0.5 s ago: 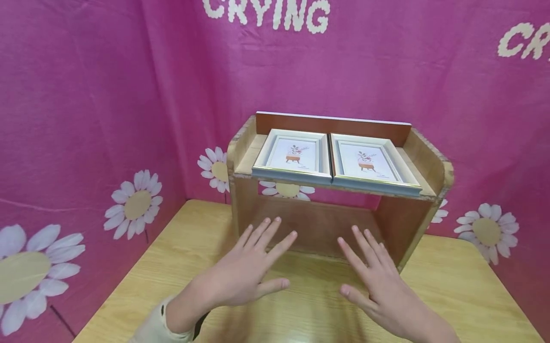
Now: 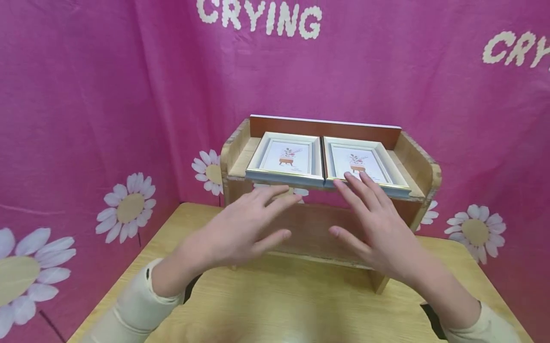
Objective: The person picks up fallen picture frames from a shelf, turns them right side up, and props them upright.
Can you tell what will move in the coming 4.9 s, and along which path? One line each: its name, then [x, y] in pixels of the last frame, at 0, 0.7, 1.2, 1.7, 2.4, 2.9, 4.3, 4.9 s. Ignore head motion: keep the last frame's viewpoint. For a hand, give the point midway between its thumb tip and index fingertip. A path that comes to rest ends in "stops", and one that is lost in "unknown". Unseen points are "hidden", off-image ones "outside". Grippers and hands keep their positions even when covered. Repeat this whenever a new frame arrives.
cream and blue picture frame with plant print: [286, 158] [286, 158] [288, 157] [288, 155] [286, 145] [285, 134] [289, 124] [290, 124]
left hand: [298, 214] [272, 149] [270, 151] [266, 151] [263, 161] [262, 155] [256, 140] [256, 142]
right hand: [332, 205] [312, 168] [313, 166] [316, 165] [319, 157] [323, 143] [325, 136] [326, 136]

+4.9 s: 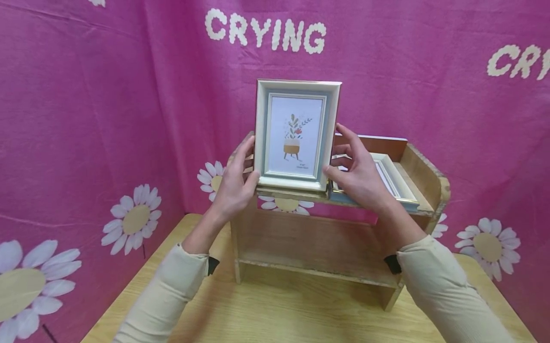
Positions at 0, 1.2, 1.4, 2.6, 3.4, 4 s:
left hand: [261, 153] [263, 161] [264, 161] [272, 167] [283, 172] [285, 173]
right hand: [331, 147] [329, 141] [328, 140] [321, 136] stops

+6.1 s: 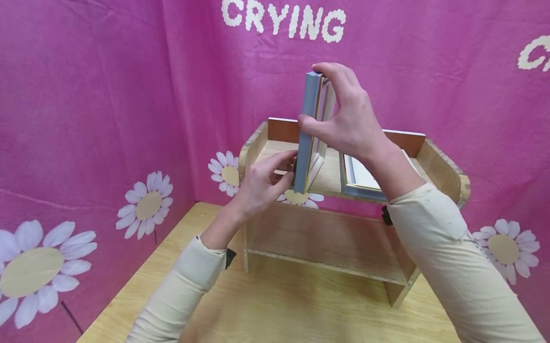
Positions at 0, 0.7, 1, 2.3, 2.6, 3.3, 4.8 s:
left hand: [300, 164] [294, 162] [287, 160] [285, 160] [286, 159] [285, 154] [281, 146]
right hand: [309, 97] [308, 94] [301, 95] [294, 99] [295, 101] [293, 100] [285, 93]

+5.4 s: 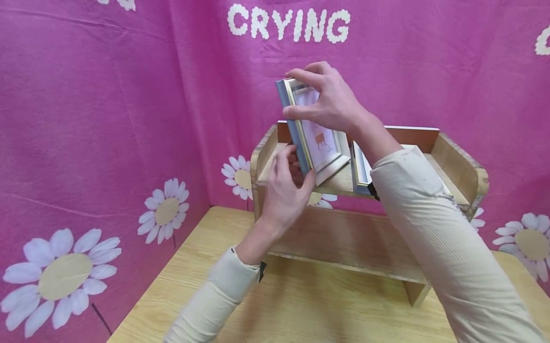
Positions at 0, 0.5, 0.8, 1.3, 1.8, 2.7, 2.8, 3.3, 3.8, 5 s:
left hand: [306, 159] [308, 157] [309, 158] [303, 158] [298, 157] [289, 154] [288, 153] [282, 149] [281, 147] [281, 152]
right hand: [289, 96] [293, 91] [295, 88] [294, 85] [305, 84] [325, 81] [328, 80] [340, 80] [342, 80] [342, 84]

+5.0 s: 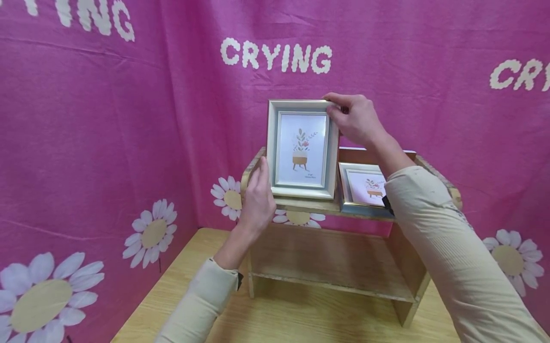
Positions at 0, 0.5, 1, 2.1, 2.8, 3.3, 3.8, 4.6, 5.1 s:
cream and blue picture frame with plant print: [377, 190] [377, 190] [377, 190] [377, 188] [378, 184] [384, 175] [386, 169] [387, 157] [390, 155]
left hand: [270, 170] [271, 169] [277, 171] [350, 189] [353, 194] [353, 192] [353, 189] stops
right hand: [326, 108] [327, 102] [363, 107] [402, 180] [412, 187] [423, 186] [428, 182] [425, 177] [426, 170]

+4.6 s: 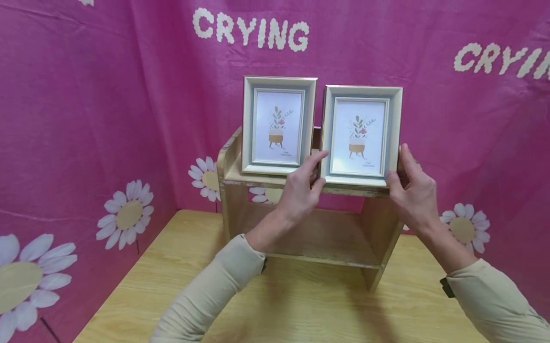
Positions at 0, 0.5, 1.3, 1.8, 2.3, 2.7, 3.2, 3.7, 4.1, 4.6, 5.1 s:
left hand: [327, 165] [325, 167] [323, 162] [324, 163] [325, 164] [326, 160] [330, 161] [336, 164] [338, 164] [345, 165] [353, 166]
right hand: [392, 156] [394, 149] [398, 155] [401, 139] [415, 104] [404, 122] [398, 130] [392, 128] [386, 127] [382, 127] [381, 127]

